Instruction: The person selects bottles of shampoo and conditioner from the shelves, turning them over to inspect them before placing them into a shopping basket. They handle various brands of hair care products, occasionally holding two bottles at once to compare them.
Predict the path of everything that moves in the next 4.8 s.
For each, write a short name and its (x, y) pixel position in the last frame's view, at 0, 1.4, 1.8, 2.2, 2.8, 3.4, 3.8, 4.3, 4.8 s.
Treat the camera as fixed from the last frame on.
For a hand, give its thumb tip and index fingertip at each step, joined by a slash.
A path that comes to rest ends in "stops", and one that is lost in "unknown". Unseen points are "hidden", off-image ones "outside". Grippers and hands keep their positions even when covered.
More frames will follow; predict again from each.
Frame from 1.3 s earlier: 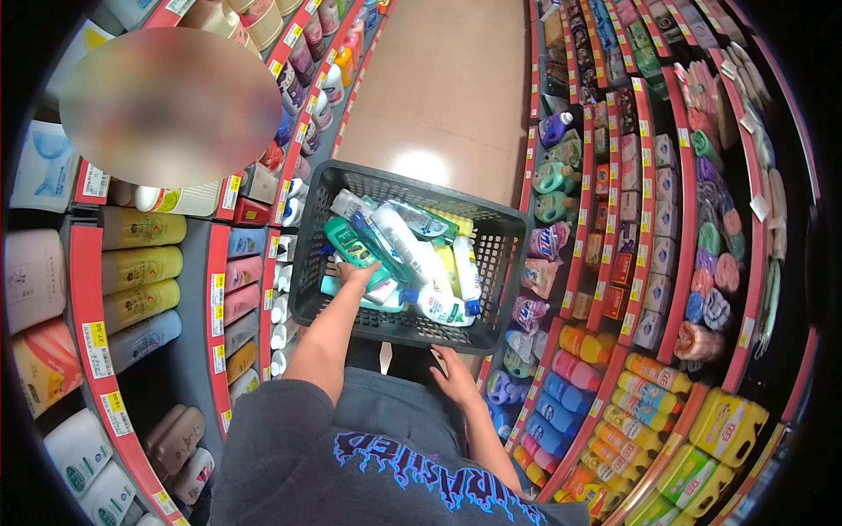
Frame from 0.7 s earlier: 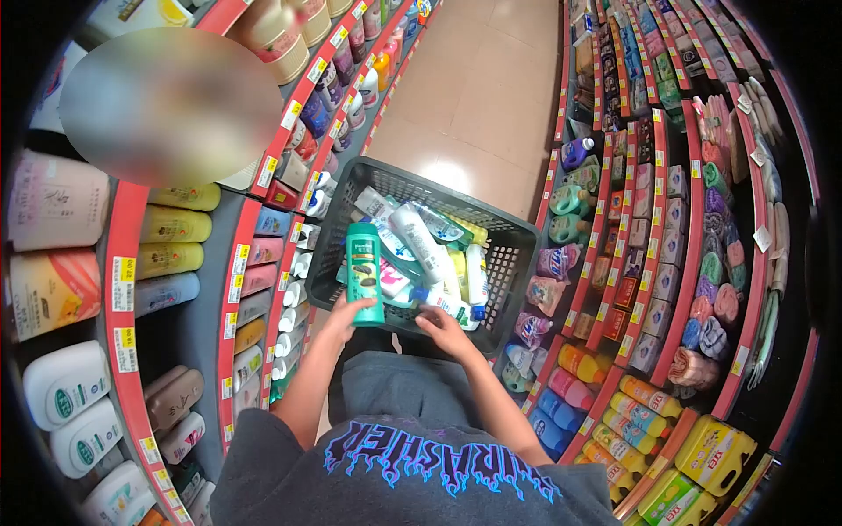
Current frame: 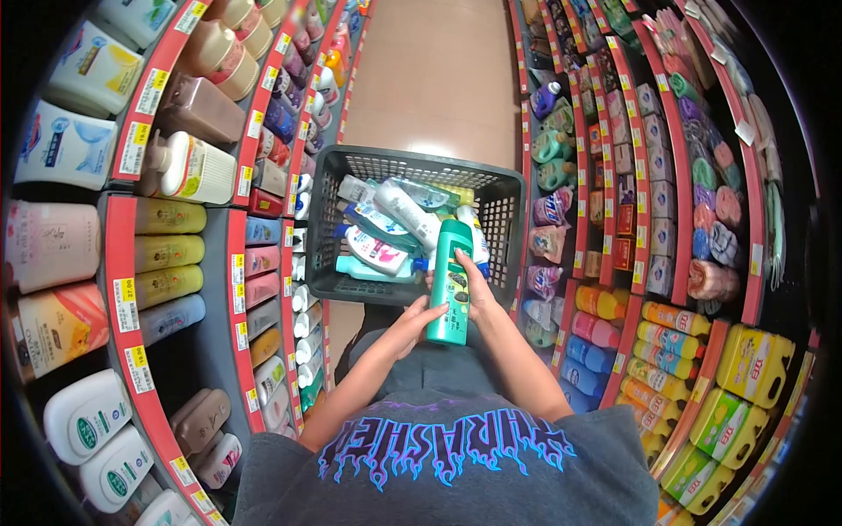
green Hazeline shampoo bottle: (451, 281) (332, 309) (327, 308) (326, 318) (368, 347) (368, 400) (330, 460) outside outside
white Clear shampoo bottle with lime label: (407, 213) (402, 209) (407, 216) (411, 244) (449, 261) (462, 258) hidden hidden hidden
left hand: (444, 304)/(445, 299) (339, 314)/(348, 316) (334, 314)/(342, 316) (333, 323)/(341, 323) (369, 349)/(388, 339) (371, 402)/(381, 389) (319, 477)/(330, 456) outside outside
right hand: (458, 250)/(435, 264) (375, 223)/(373, 193) (397, 221)/(408, 203) (418, 230)/(387, 247) (443, 262)/(437, 262) (432, 284)/(444, 246) (306, 460)/(300, 440) outside outside

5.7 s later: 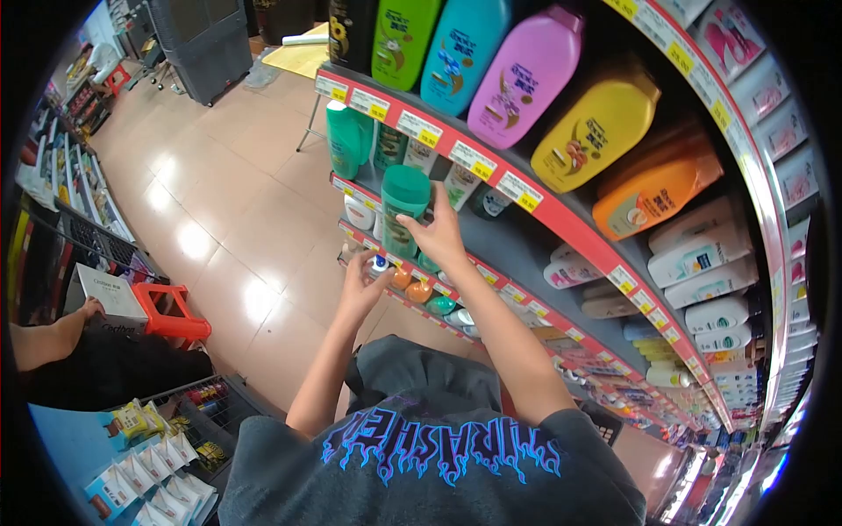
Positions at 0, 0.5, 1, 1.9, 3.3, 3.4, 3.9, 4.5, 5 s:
green Hazeline shampoo bottle: (403, 213) (377, 159) stops
white Clear shampoo bottle with lime label: hidden hidden hidden hidden (548, 486) (550, 484) (589, 471) (581, 453) (574, 449)
left hand: (390, 270)/(374, 253) (352, 310)/(346, 300) (354, 301)/(353, 295) (464, 320)/(459, 316) (586, 474)/(581, 470) (584, 476)/(579, 474) (593, 470)/(585, 472) (588, 446)/(581, 450) (582, 440)/(574, 445)
right hand: (401, 216)/(421, 189) (373, 165)/(393, 140) (370, 151)/(392, 129) (537, 396)/(543, 388) (537, 479)/(539, 493) (546, 480)/(540, 488) (577, 487)/(586, 484) (543, 462)/(543, 469) (543, 458)/(539, 471)

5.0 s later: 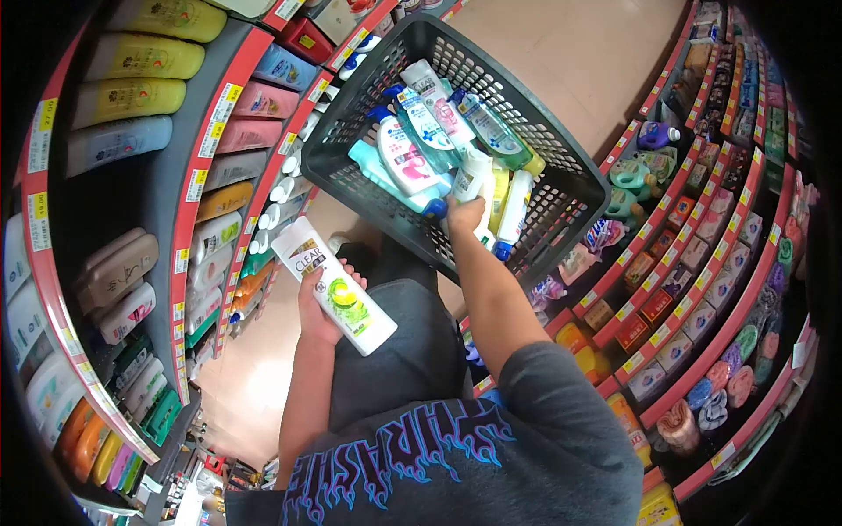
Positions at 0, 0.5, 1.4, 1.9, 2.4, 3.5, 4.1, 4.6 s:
white Clear shampoo bottle with lime label: (334, 287) (358, 286) (370, 289) (304, 352) (257, 409) (216, 439) (197, 443) (202, 433)
white Clear shampoo bottle with lime label: (471, 179) (471, 182) (551, 208) (408, 288) (287, 376) (188, 398) (179, 412) (187, 409)
left hand: (317, 269)/(342, 264) (351, 271)/(373, 266) (323, 255)/(387, 263) (246, 329)/(308, 321) (224, 402)/(249, 392) (210, 444)/(204, 430) (191, 446)/(185, 434) (191, 434)/(193, 423)
right hand: (445, 197)/(476, 199) (450, 189)/(477, 192) (582, 205)/(536, 182) (433, 258)/(383, 277) (270, 379)/(276, 373) (172, 404)/(183, 401) (159, 413)/(171, 413) (175, 413)/(181, 408)

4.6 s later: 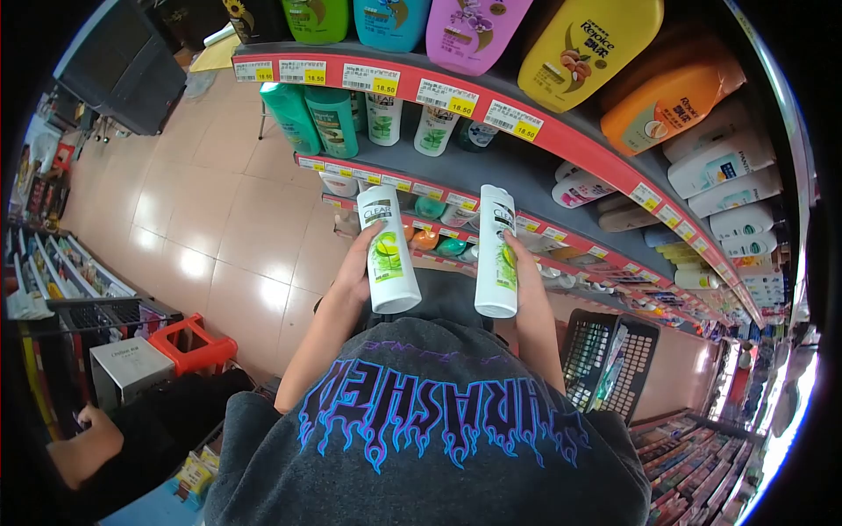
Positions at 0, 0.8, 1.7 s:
white Clear shampoo bottle with lime label: (387, 250) (367, 253) (362, 255)
white Clear shampoo bottle with lime label: (496, 251) (493, 283) (486, 277)
left hand: (379, 221)/(402, 228) (360, 227)/(382, 232) (354, 231)/(381, 238)
right hand: (504, 233)/(489, 236) (506, 261)/(483, 269) (500, 254)/(475, 264)

